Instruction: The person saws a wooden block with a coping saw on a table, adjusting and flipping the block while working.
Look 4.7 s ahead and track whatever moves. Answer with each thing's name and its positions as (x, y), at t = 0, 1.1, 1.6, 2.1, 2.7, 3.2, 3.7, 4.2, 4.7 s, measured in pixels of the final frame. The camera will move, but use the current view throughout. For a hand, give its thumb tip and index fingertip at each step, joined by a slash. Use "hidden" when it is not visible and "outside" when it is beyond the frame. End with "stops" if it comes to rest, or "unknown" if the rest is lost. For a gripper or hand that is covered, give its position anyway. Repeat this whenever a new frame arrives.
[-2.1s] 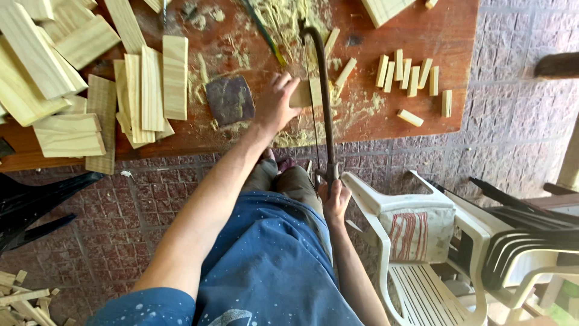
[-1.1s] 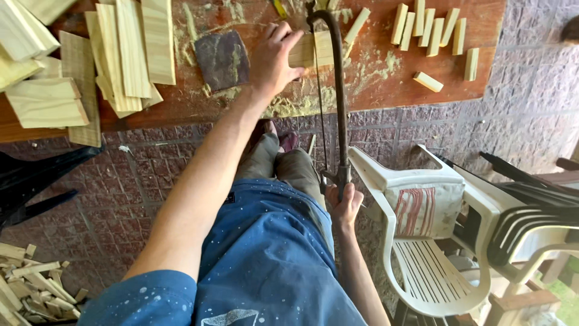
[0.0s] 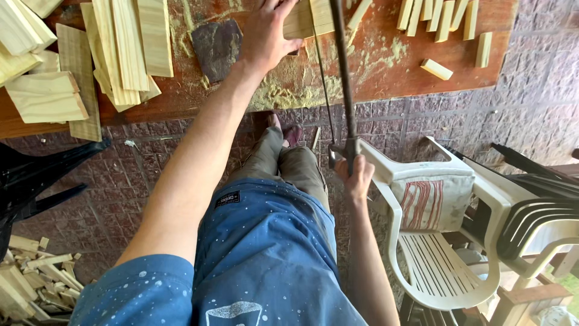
metal-framed hand saw: (346, 77) (332, 93) (339, 86) (338, 35) (334, 39) (332, 57) (330, 78) (333, 101) (333, 103)
small pencil-marked wooden block: (308, 18) (314, 38) (315, 37) (315, 59) (316, 64) (317, 60) stops
left hand: (309, 44)/outside outside/(300, 9) (301, 1)/(298, 9) (300, 21)/(298, 32) (303, 25)/(297, 37) (303, 24)/(299, 35) (301, 23)/(300, 32) stops
right hand: (361, 160)/(347, 177) (342, 169)/(329, 195) (355, 168)/(343, 195) (346, 119)/(328, 153) (339, 132)/(324, 161) (340, 146)/(328, 176) (342, 163)/(333, 191) (345, 180)/(332, 205) (345, 180)/(333, 204)

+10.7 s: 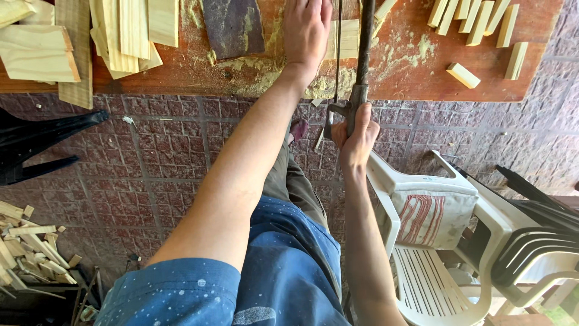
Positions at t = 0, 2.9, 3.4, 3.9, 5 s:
metal-framed hand saw: (365, 41) (362, 85) (363, 84) (368, 42) (366, 89)
small pencil-marked wooden block: (338, 40) hidden (340, 36) (343, 22) (340, 31)
right hand: (367, 109)/(344, 142) (370, 173)/(348, 202) (373, 177)/(353, 204) (368, 127)/(348, 158) (379, 183)/(360, 209)

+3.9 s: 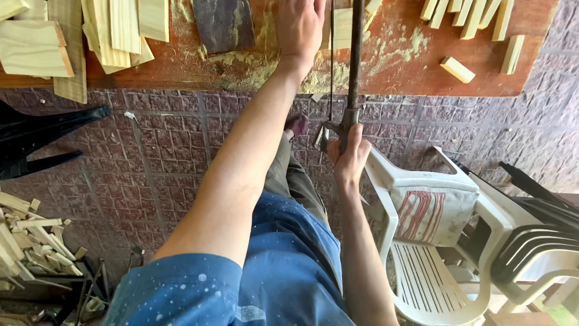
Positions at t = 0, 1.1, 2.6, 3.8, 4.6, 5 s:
metal-framed hand saw: (356, 50) (354, 95) (328, 25) (339, 52) (341, 46) (343, 53)
small pencil-marked wooden block: (334, 29) (332, 38) (319, 39) (321, 43) (326, 38) (327, 36)
left hand: outside (318, 2)/outside outside/(308, 15) outside/(305, 14) outside/(311, 4) outside/(311, 2)
right hand: (356, 133)/(338, 163) (367, 188)/(350, 214) (311, 137)/(306, 147) (321, 142)/(315, 167) (321, 150)/(319, 170) (323, 155)/(322, 175)

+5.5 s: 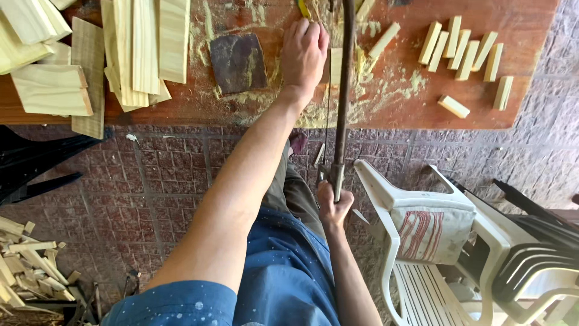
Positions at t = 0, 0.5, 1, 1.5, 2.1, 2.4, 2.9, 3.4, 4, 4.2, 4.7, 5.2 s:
metal-framed hand saw: (346, 86) (346, 89) (351, 110) (353, 84) (352, 97) (351, 93) (352, 108) (353, 76) (353, 94) (357, 60) (359, 94) (353, 73)
right hand: (328, 185)/(327, 204) (332, 187)/(331, 208) (337, 206)/(338, 229) (338, 178)/(337, 200) (336, 188)/(331, 206) (336, 185)/(335, 207) (340, 195)/(335, 209) (336, 170)/(329, 181) (336, 190)/(330, 207) (344, 158)/(340, 167) (339, 192)/(335, 211) (342, 168)/(339, 188)

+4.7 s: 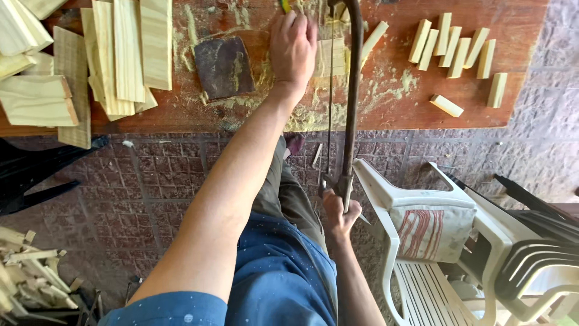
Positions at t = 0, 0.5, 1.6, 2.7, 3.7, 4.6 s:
metal-framed hand saw: (353, 95) (346, 73) (341, 96) (345, 111) (355, 115) (369, 90)
left hand: (313, 18)/(311, 26) (311, 18)/(310, 28) (311, 16)/(311, 35) (315, 15)/(311, 24) (315, 23)/(310, 30) outside
right hand: (335, 195)/(332, 215) (337, 171)/(335, 191) (331, 183)/(324, 203) (333, 198)/(335, 221) (355, 212)/(357, 238) (407, 210)/(407, 231)

